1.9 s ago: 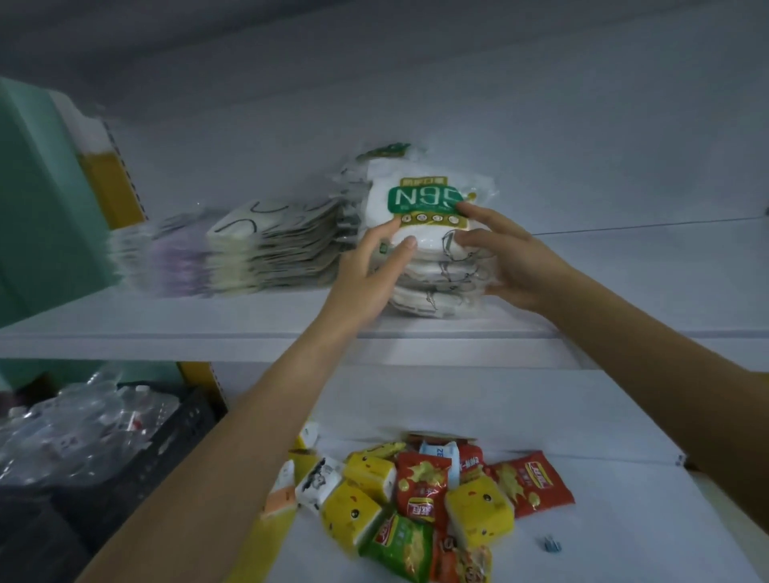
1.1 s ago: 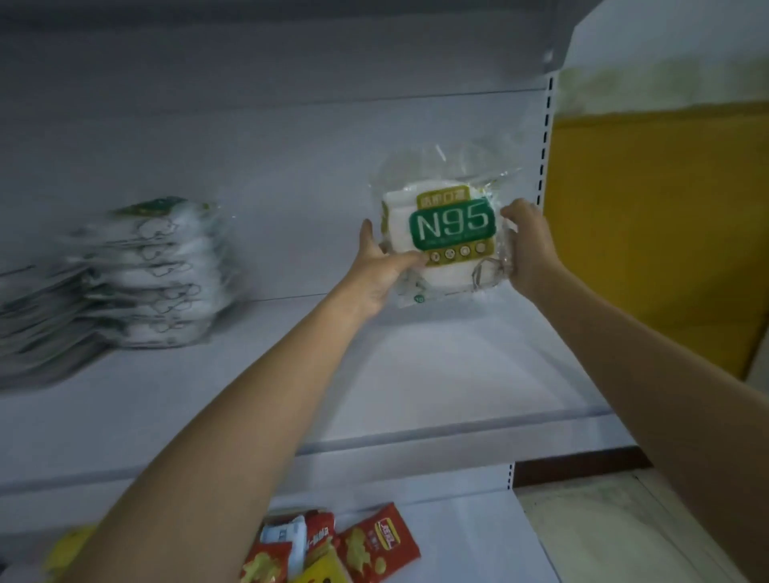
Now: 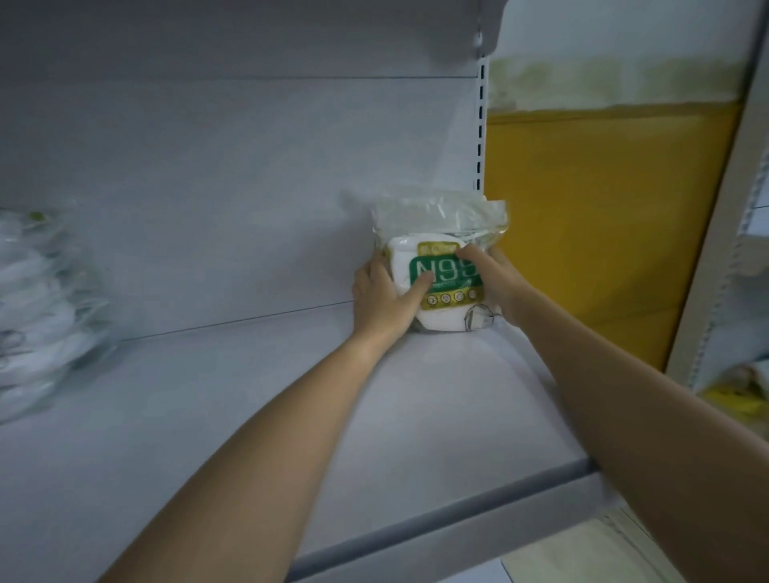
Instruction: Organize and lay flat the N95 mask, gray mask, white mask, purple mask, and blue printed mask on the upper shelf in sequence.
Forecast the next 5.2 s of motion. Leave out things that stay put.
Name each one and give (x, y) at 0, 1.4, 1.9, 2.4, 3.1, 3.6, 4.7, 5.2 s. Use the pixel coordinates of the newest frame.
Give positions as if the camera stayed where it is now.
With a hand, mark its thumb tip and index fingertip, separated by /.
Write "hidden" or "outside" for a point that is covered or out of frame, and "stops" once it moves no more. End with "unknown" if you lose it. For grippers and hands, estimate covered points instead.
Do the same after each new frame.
bunch of N95 mask packs: (441, 267) (458, 280) (453, 278) (456, 284) (428, 289) stops
bunch of N95 mask packs: (24, 246) (24, 246) (24, 246) (24, 246) (24, 246) (24, 246) (337, 222) (505, 309)
left hand: (433, 271)/(393, 254) (449, 288)/(403, 268) (436, 291)/(423, 283) (452, 290)/(414, 269) (338, 231)/(296, 210) outside (323, 279)/(243, 206) (480, 306)/(445, 325)
right hand: (454, 252)/(462, 255) (467, 253)/(480, 275) (458, 246)/(468, 267) (462, 241)/(510, 245) (398, 260)/(409, 217) outside/(44, 208) (350, 228)/(386, 236) (537, 306)/(569, 268)

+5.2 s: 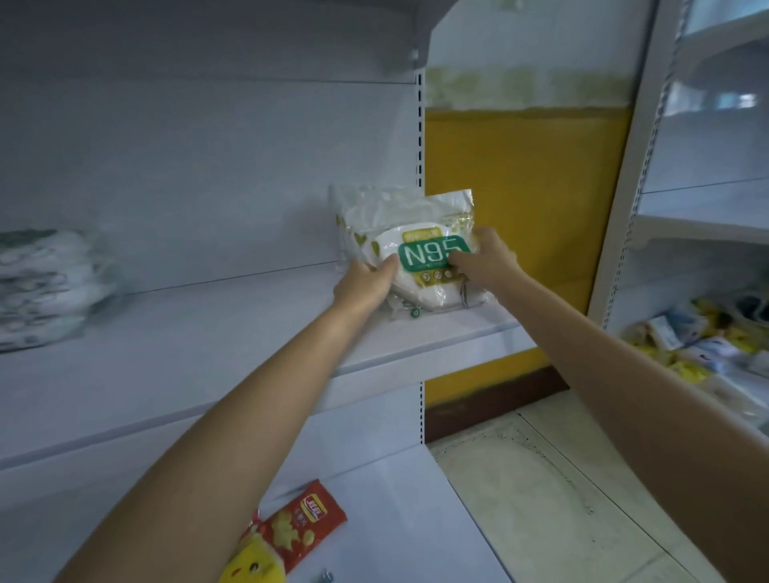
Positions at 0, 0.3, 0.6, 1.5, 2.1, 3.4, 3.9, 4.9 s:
bunch of N95 mask packs: (42, 288) (42, 288) (42, 288) (44, 283) (201, 264) (291, 249) (289, 252) (303, 263)
left hand: (405, 248)/(388, 269) (410, 270)/(392, 278) (380, 245)/(351, 245) (16, 260)/outside (150, 214)/(127, 203) (281, 244)/(277, 233) (274, 238)/(260, 235) (259, 246)/(266, 257)
right hand: (447, 251)/(472, 227) (445, 256)/(453, 214) (411, 233)/(421, 190) (30, 253)/(64, 277) (211, 255)/(228, 257) (285, 212)/(335, 195) (262, 220)/(273, 177) (262, 248)/(280, 206)

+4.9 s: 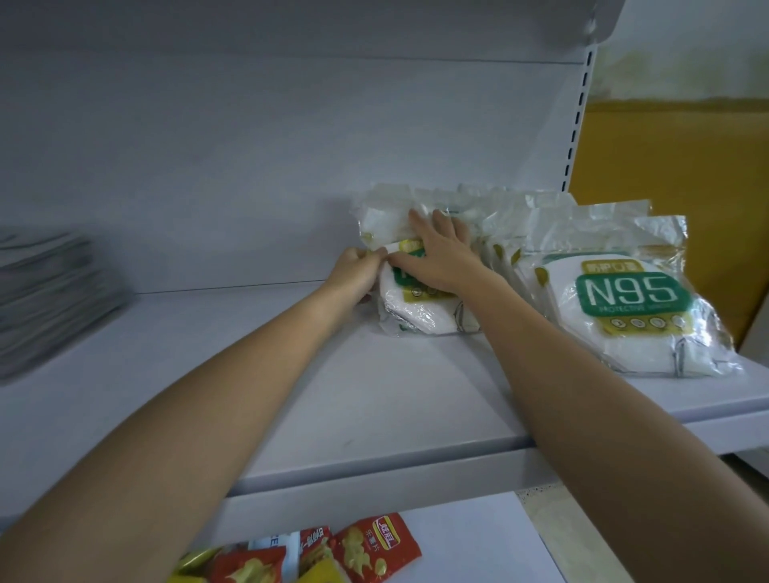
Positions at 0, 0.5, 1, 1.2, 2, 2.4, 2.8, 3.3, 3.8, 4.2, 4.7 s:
bunch of N95 mask packs: (421, 270) (420, 270) (424, 279) (424, 277) (433, 259) stops
stack of wrapped gray masks: (50, 298) (50, 298) (50, 298) (50, 298) (50, 298) (50, 298) (50, 298) (37, 306) (19, 306) (24, 303) (55, 301)
left hand: (384, 250)/(390, 262) (391, 250)/(411, 252) (394, 263)/(407, 262) (393, 248)/(397, 261) (330, 229)/(312, 221) (103, 207)/(100, 182) outside outside outside outside outside
right hand: (391, 252)/(412, 205) (388, 251)/(408, 205) (390, 259)/(408, 221) (391, 255)/(410, 215) (388, 233)/(392, 200) (197, 268)/(194, 236) outside/(75, 280) outside/(12, 307) outside outside outside/(25, 292)

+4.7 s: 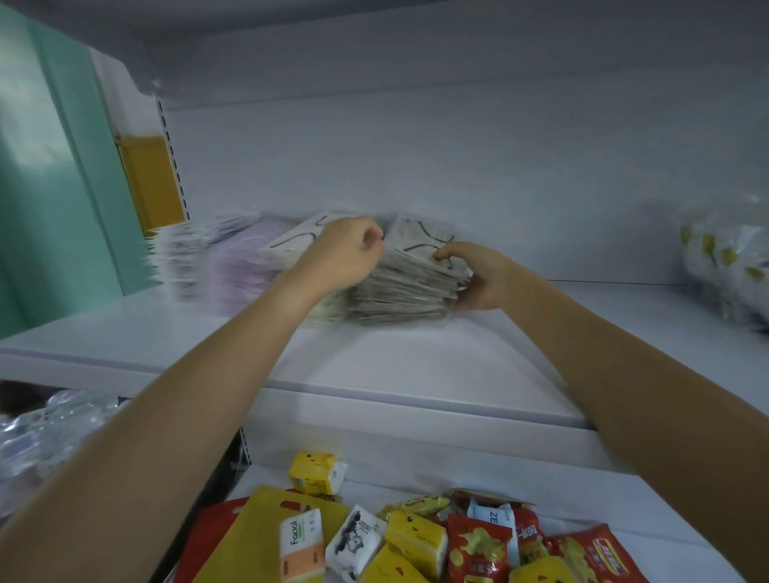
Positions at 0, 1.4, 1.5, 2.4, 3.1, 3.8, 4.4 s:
stack of wrapped gray masks: (411, 274) (577, 262) (566, 285) (553, 294) (575, 271) (576, 287) (591, 263)
left hand: (377, 240)/(378, 240) (615, 318)/(586, 297) (563, 294)/(546, 287) (517, 284)/(523, 217) (530, 281)/(486, 184) (537, 305)/(487, 223) (551, 276)/(498, 215)
right hand: (427, 261)/(432, 264) (612, 275)/(587, 246) (611, 291)/(590, 234) (625, 297)/(642, 223) (647, 290)/(728, 190) (647, 301)/(713, 219) (654, 252)/(736, 195)

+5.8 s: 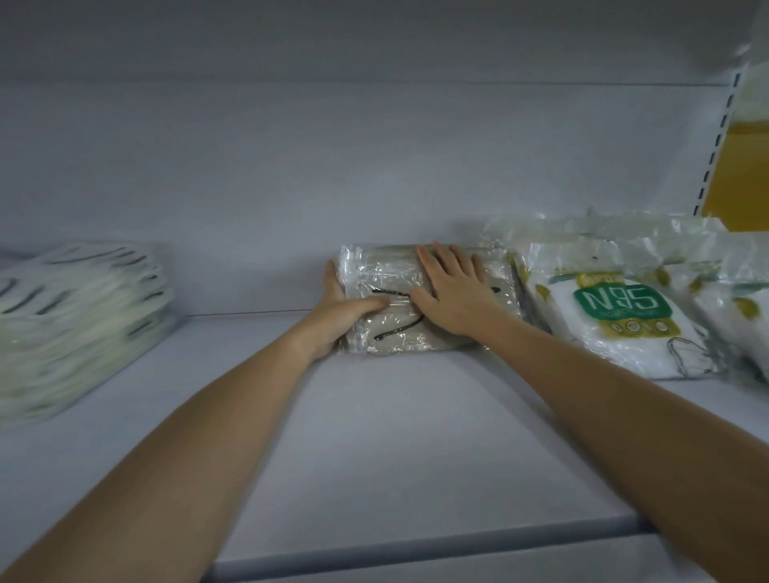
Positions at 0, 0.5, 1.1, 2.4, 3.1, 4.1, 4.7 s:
stack of wrapped gray masks: (423, 301) (427, 307) (428, 303) (432, 315) (430, 314) (433, 321) (435, 327)
left hand: (393, 302)/(334, 264) (392, 299)/(345, 266) (399, 309)/(343, 240) (397, 310)/(334, 265) (406, 311)/(354, 266) (399, 308)/(337, 268) (373, 274)/(321, 263)
right hand: (414, 283)/(420, 240) (411, 279)/(421, 246) (406, 270)/(416, 235) (416, 273)/(433, 244) (417, 279)/(430, 244) (415, 285)/(424, 253) (411, 286)/(422, 256)

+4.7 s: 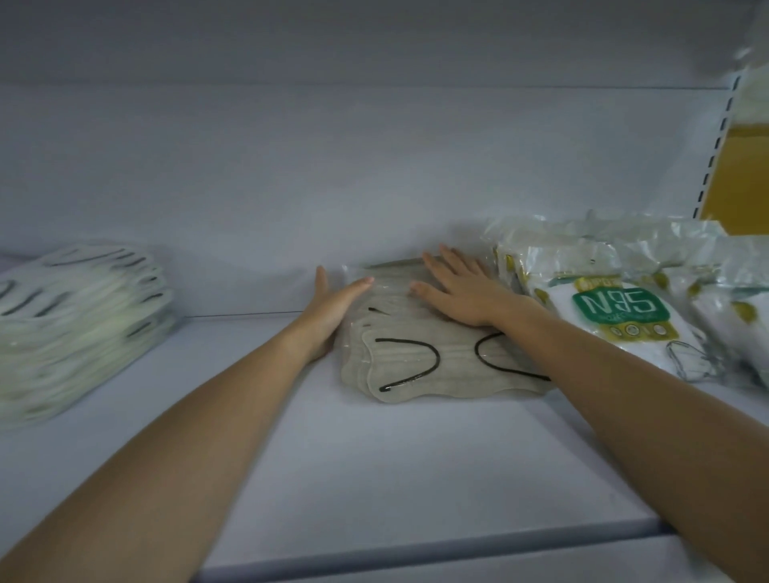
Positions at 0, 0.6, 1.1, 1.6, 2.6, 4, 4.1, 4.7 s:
stack of wrapped gray masks: (435, 331) (447, 348) (445, 356) (449, 365) (457, 377) (455, 383) stops
left hand: (373, 277)/(321, 266) (370, 285)/(333, 275) (401, 327)/(356, 296) (403, 336)/(362, 301) (405, 324)/(368, 300) (388, 310)/(357, 291) (387, 312)/(357, 291) (371, 308)/(352, 286)
right hand: (411, 290)/(422, 259) (415, 317)/(427, 293) (419, 359)/(432, 322) (424, 367)/(439, 324) (406, 336)/(428, 306) (417, 294)/(444, 278) (418, 291)/(443, 271) (402, 341)/(412, 297)

